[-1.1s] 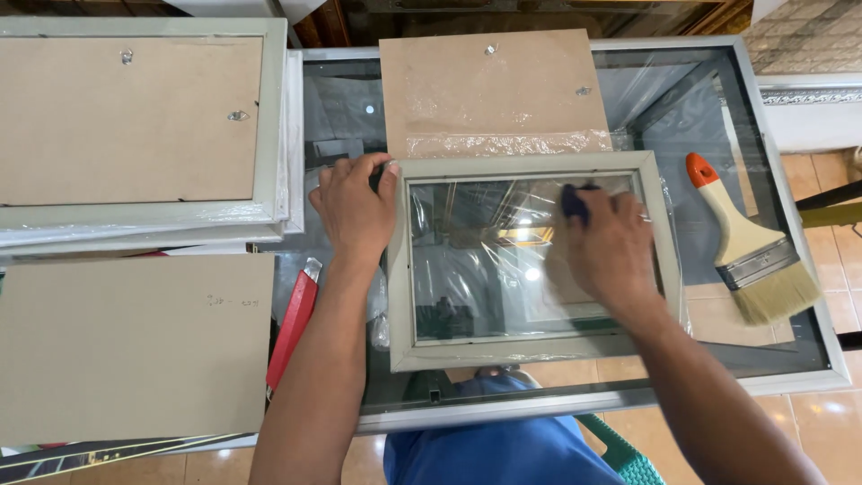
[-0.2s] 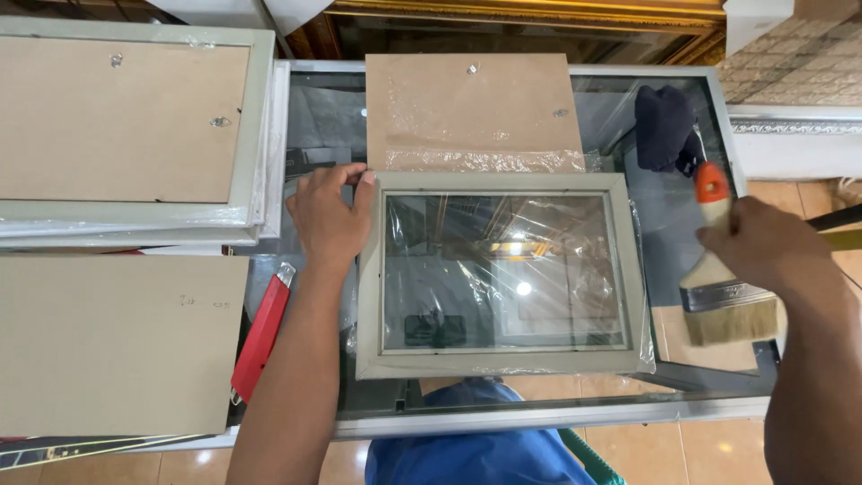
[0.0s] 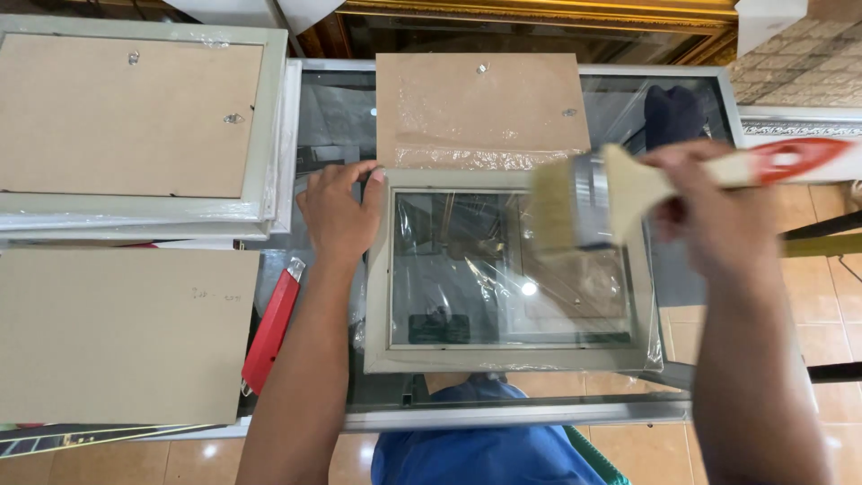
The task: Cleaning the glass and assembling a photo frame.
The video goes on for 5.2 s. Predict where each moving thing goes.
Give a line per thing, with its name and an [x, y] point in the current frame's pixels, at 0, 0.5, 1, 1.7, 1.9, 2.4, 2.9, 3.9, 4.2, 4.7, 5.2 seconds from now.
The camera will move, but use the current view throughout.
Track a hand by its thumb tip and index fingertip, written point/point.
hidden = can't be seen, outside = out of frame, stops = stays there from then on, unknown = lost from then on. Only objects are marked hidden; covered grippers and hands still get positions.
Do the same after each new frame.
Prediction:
wide paintbrush with orange-tipped handle: [653, 186] [679, 213] [518, 297] [665, 117] [594, 304] [508, 190] [413, 130] [752, 279] [712, 275] [718, 275] [736, 261]
tulip-print insert sheet with brown back: [121, 337] [121, 337] [121, 337] [121, 337] [121, 337] [121, 337] [121, 337] [121, 337] [94, 335] [196, 325] [342, 310]
left hand: [379, 178]/[375, 167] [379, 180]/[374, 165] [388, 184]/[375, 168] [384, 186]/[373, 170] [383, 188]/[371, 171] [386, 185]/[371, 169] [361, 174]/[370, 166] outside [1, 289]/[3, 312] unknown
right hand: [672, 155]/[653, 162] [689, 198]/[689, 193] [520, 292]/[503, 272] [659, 146]/[663, 102] [617, 323]/[595, 306] [529, 211]/[511, 188] [427, 153]/[416, 127] [781, 235]/[764, 234] [718, 243]/[730, 239] [724, 244]/[745, 226] [555, 308]/[554, 208]

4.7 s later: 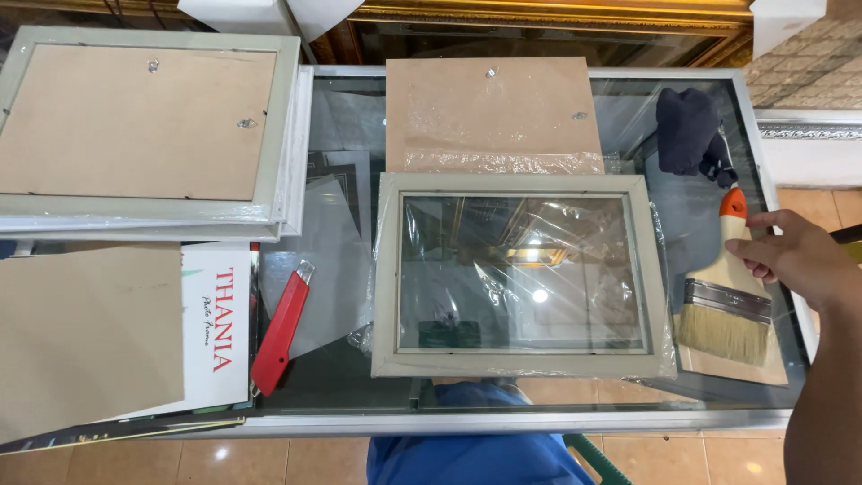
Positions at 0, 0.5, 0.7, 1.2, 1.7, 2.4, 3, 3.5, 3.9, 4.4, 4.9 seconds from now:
tulip-print insert sheet with brown back: [202, 329] [341, 315] [424, 307] [545, 297] [523, 273] [509, 266] stops
clear plastic film: [496, 135] [496, 135] [496, 135] [496, 135] [496, 135] [496, 135] [496, 135] [485, 139] [487, 126] [502, 153] [511, 258]
right hand: [734, 245]/[756, 227] [556, 309]/[554, 210] [583, 301]/[565, 247] [693, 296]/[711, 298] [633, 305]/[650, 268] [528, 277]/[534, 229] [527, 266]/[545, 214] [566, 156]/[576, 152] [548, 134]/[561, 112] [539, 136]/[485, 83] [600, 233]/[612, 242]

